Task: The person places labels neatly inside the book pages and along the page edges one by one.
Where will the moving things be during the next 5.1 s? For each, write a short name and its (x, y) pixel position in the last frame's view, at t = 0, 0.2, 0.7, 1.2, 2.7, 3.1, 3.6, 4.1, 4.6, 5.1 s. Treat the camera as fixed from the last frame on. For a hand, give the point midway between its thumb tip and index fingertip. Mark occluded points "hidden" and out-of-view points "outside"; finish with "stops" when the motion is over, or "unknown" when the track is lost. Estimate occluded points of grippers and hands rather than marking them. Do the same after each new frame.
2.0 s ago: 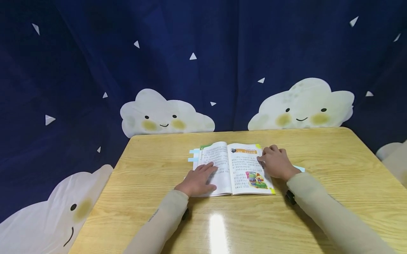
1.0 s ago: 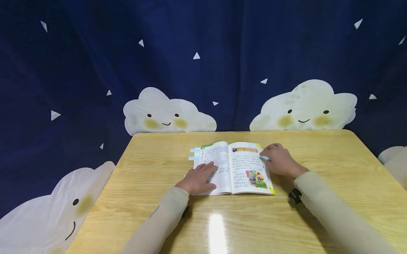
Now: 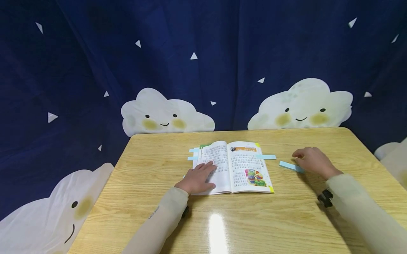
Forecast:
light blue sticky label pad: (291, 167) (291, 167) (287, 165) (287, 166) (284, 166) (282, 166) (287, 166) (292, 168) stops
right hand: (295, 158) (295, 161) (292, 166) (293, 167) (292, 166) (289, 165) (294, 167) stops

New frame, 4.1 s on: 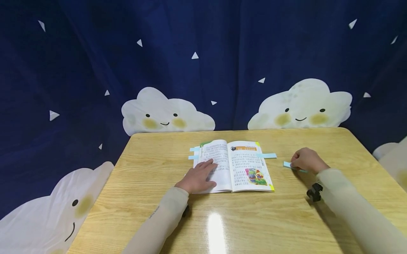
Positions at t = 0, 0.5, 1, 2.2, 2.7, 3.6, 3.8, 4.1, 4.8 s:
light blue sticky label pad: (292, 167) (294, 167) (293, 166) (294, 167) (294, 168) (300, 169) stops
light blue sticky label: hidden hidden hidden hidden (288, 164) (288, 164) (289, 164) (280, 161) (261, 161)
right hand: (293, 166) (294, 166) (295, 166) (295, 166) (295, 166) (295, 166) (294, 165) (284, 161) (265, 161)

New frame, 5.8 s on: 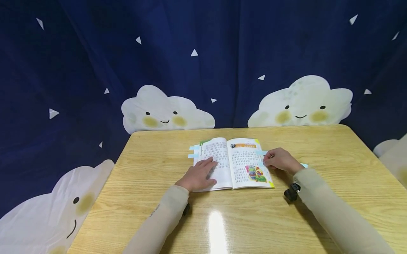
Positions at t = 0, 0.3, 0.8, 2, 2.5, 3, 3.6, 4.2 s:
light blue sticky label pad: (303, 166) (303, 166) (303, 166) (303, 166) (303, 166) (297, 167) stops
right hand: (266, 164) (266, 164) (267, 162) (279, 160) (304, 157) (301, 163) stops

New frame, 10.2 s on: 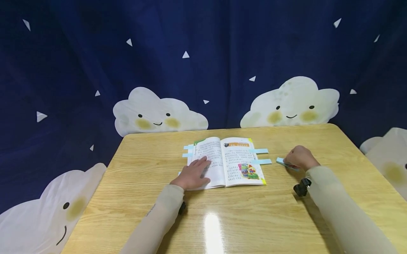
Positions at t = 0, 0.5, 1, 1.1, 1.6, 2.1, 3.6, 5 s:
light blue sticky label: (280, 160) (281, 160) (275, 161) (273, 161) (262, 175) (260, 176) hidden hidden

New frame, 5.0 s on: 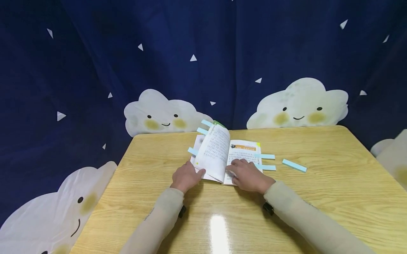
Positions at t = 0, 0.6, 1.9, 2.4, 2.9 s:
children's storybook: (228, 158) (229, 155) (232, 155) (236, 157) (238, 160)
left hand: (198, 168) (208, 157) (230, 167) (228, 172) (228, 173)
right hand: (231, 173) (222, 168) (236, 164) (248, 182) (259, 189)

